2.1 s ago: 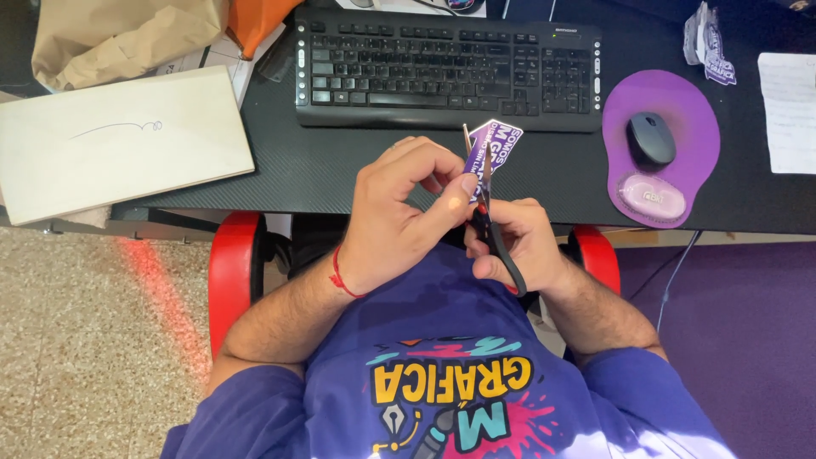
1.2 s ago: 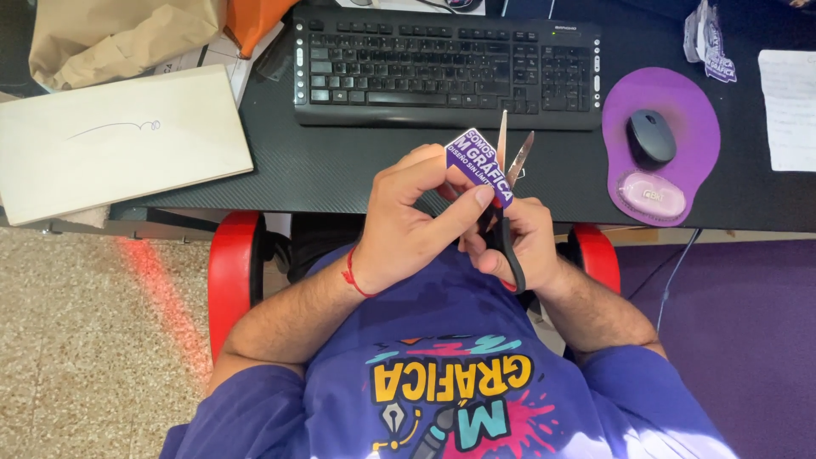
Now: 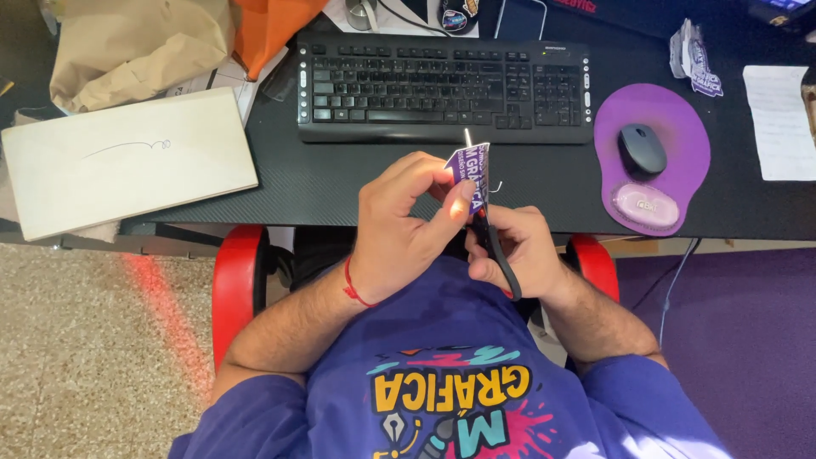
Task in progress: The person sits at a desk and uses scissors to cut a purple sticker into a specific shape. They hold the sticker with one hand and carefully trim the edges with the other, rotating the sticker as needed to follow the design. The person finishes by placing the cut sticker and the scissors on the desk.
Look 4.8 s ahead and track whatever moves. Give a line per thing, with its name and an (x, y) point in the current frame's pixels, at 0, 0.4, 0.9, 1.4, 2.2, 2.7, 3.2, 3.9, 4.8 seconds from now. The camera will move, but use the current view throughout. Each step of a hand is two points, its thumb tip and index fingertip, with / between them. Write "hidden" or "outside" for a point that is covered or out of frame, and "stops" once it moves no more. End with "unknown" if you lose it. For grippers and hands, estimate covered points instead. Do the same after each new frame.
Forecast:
left hand: (469, 184)/(454, 195) (466, 182)/(452, 195) (474, 189)/(459, 204) (475, 193)/(462, 206) (473, 187)/(469, 201) (476, 187)/(474, 203) (472, 183)/(466, 191) (469, 187)/(465, 200) (473, 183)/(461, 193)

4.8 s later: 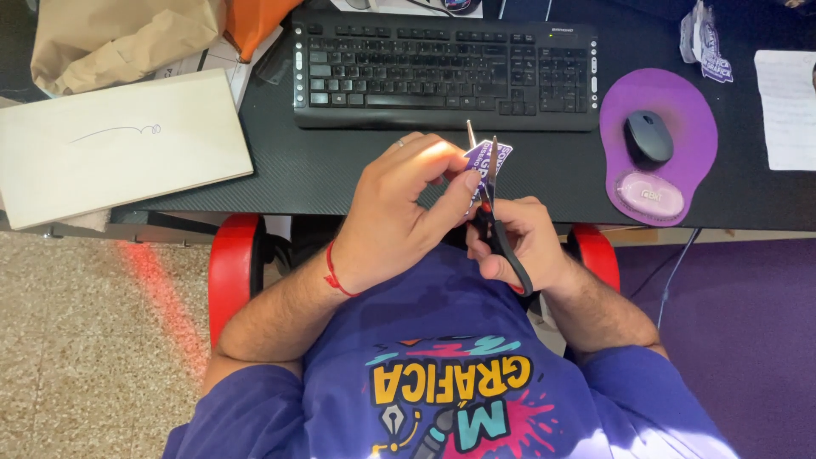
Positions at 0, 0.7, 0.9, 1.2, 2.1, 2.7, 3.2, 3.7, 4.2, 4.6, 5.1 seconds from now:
purple sticker with white lettering: (485, 166) (480, 176) (486, 182) (485, 181) (489, 184) (489, 185) (485, 182) (478, 187) (476, 185) (474, 185) (470, 184)
left hand: (478, 172)/(465, 183) (478, 175)/(471, 189) (485, 185)/(469, 200) (481, 181)/(469, 201) (484, 187)/(472, 205) (486, 187)/(482, 199) (478, 178)/(479, 195) (478, 174)/(471, 191) (474, 173)/(470, 191) (472, 173)/(466, 189) (467, 170)/(463, 189)
right hand: (477, 278)/(465, 239) (473, 274)/(473, 248) (481, 269)/(476, 243) (482, 271)/(472, 238) (479, 267)/(481, 250) (473, 261)/(485, 250) (467, 259)/(476, 242) (471, 268)/(474, 242) (471, 266)/(477, 244) (465, 268)/(480, 249) (460, 258)/(473, 239)

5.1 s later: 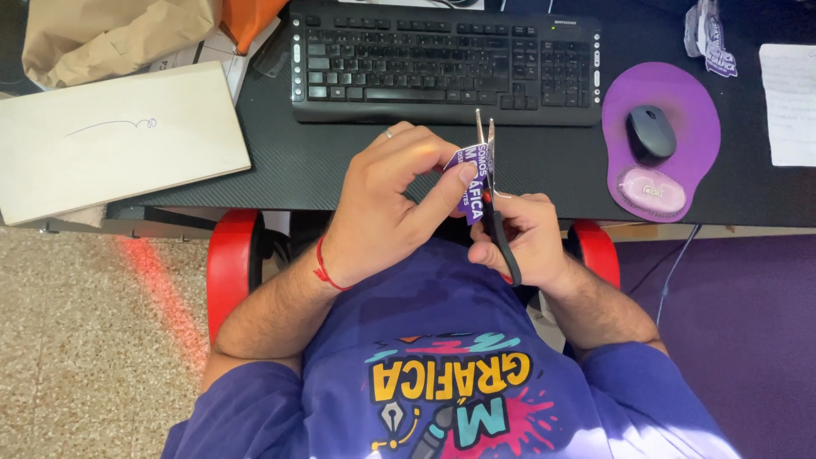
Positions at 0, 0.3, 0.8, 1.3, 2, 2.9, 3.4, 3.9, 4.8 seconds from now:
purple sticker with white lettering: (472, 180) (468, 178) (463, 174) (413, 154) (432, 181) (427, 180) (435, 183) (430, 178) (433, 167)
black and red scissors: (487, 196) (485, 195) (485, 189) (474, 144) (512, 142) (458, 192) (461, 190) (463, 192) (465, 197)
left hand: (469, 165)/(465, 185) (469, 163)/(465, 184) (464, 160)/(455, 179) (415, 142)/(416, 142) (455, 185)/(458, 179) (446, 173)/(449, 182) (451, 174)/(454, 182) (450, 171)/(452, 175) (444, 164)/(443, 160)
right hand: (461, 254)/(473, 235) (455, 249)/(476, 241) (449, 243)/(465, 237) (462, 182)/(454, 172) (459, 182)/(469, 150) (427, 248)/(436, 219) (436, 246)/(438, 220) (439, 250)/(442, 228) (443, 256)/(435, 216)

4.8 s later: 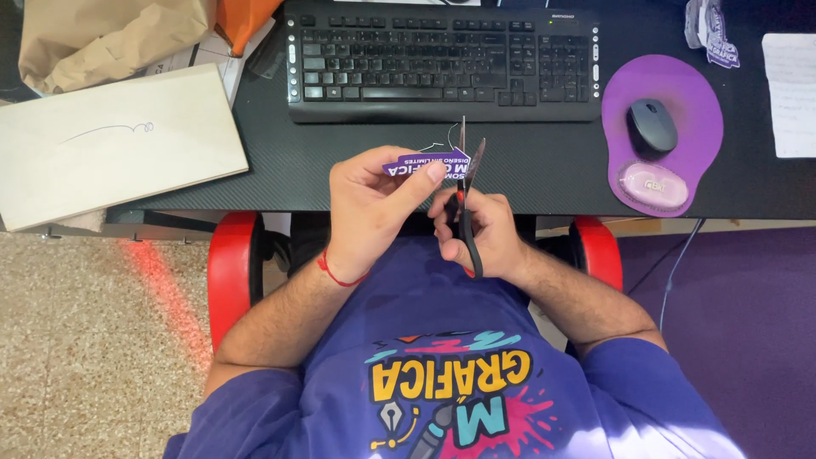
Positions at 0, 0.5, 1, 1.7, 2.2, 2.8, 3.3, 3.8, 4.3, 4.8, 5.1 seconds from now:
purple sticker with white lettering: (428, 166) (430, 166) (436, 175) (433, 170) (433, 167) (435, 172) (440, 179) (448, 184) (437, 177) stops
black and red scissors: (462, 195) (461, 197) (467, 198) (464, 200) (459, 202) (460, 204) (472, 198) (479, 195) (471, 196) stops
left hand: (439, 163)/(438, 158) (440, 166)/(437, 161) (445, 176)/(444, 170) (442, 173)/(441, 167) (441, 171)/(434, 167) (444, 174)/(438, 166) (447, 183)/(444, 178) (456, 190)/(453, 187) (442, 180)/(442, 175) stops
right hand: (440, 255)/(432, 214) (438, 257)/(431, 216) (444, 261)/(434, 217) (441, 261)/(433, 221) (442, 265)/(434, 223) (446, 270)/(432, 224) (453, 265)/(437, 218) (457, 259)/(446, 227) (449, 258)/(440, 216) (446, 254)/(442, 217) (443, 252)/(443, 218)

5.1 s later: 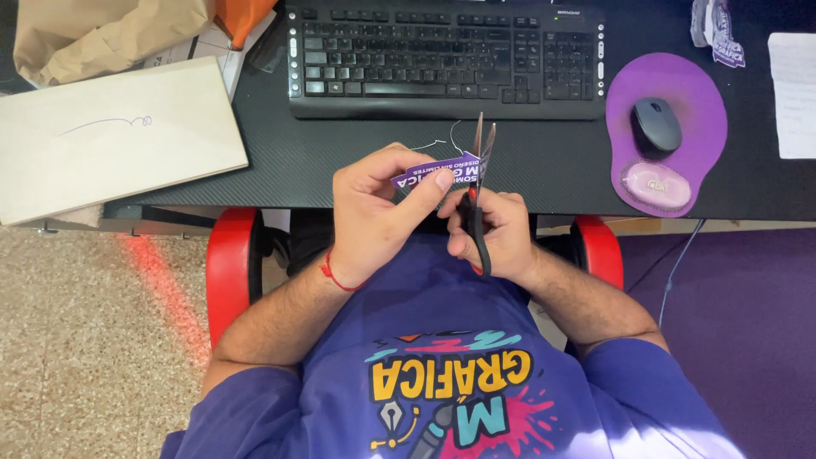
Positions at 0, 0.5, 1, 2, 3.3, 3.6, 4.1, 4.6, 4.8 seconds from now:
purple sticker with white lettering: (440, 172) (426, 158) (426, 162) (424, 161) (431, 161) (430, 157) (428, 151) (421, 147) (409, 140)
black and red scissors: (473, 193) (468, 198) (461, 194) (463, 192) (465, 194) (462, 191) (458, 185) (476, 171) (482, 170)
left hand: (446, 175)/(443, 170) (443, 155)/(449, 155) (442, 159)/(438, 165) (440, 157)/(439, 161) (443, 160)/(443, 166) (442, 156)/(440, 164) (438, 150)/(436, 160) (432, 148)/(432, 152) (419, 133)/(433, 133)
right hand: (445, 250)/(445, 216) (448, 261)/(437, 219) (447, 253)/(438, 217) (450, 252)/(438, 215) (450, 246)/(447, 224) (448, 239)/(447, 221) (444, 229)/(444, 216) (488, 197)/(451, 208) (498, 190)/(449, 208)

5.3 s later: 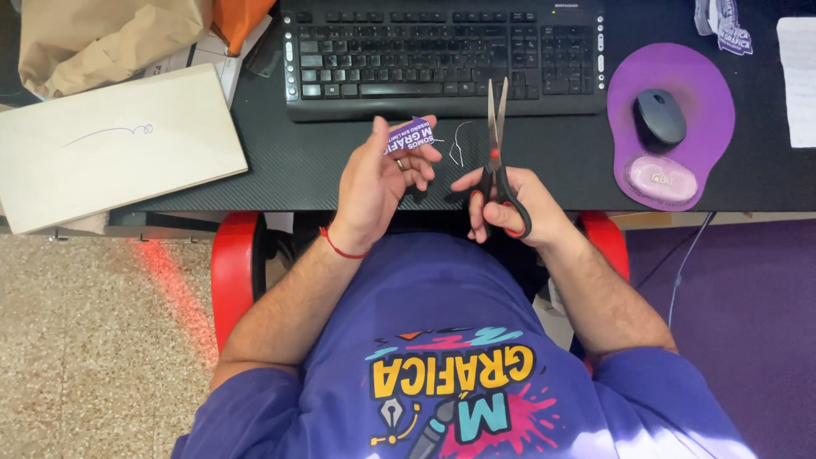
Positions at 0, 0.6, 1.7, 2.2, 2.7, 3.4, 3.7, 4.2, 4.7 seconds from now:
purple sticker with white lettering: (408, 135) (455, 185) (461, 164) (452, 165) (442, 194) (456, 175) (453, 164) (452, 159) (451, 155)
black and red scissors: (495, 156) (540, 144) (564, 137) (555, 154) (520, 194) (483, 201) (468, 200) (463, 190) (463, 185)
left hand: (377, 120)/(432, 121) (469, 194)/(479, 157) (446, 173)/(443, 174) (444, 169)/(445, 169) (441, 187)/(435, 173) (458, 175)/(452, 200) (451, 171)/(454, 188) (451, 162)/(453, 170) (450, 159)/(450, 168)
right hand: (483, 215)/(457, 186) (472, 178)/(489, 154) (488, 167)/(509, 148) (476, 183)/(497, 162) (447, 229)/(463, 195) (448, 297)/(446, 229) (448, 284)/(455, 250) (434, 256)/(451, 232) (436, 250)/(451, 231)

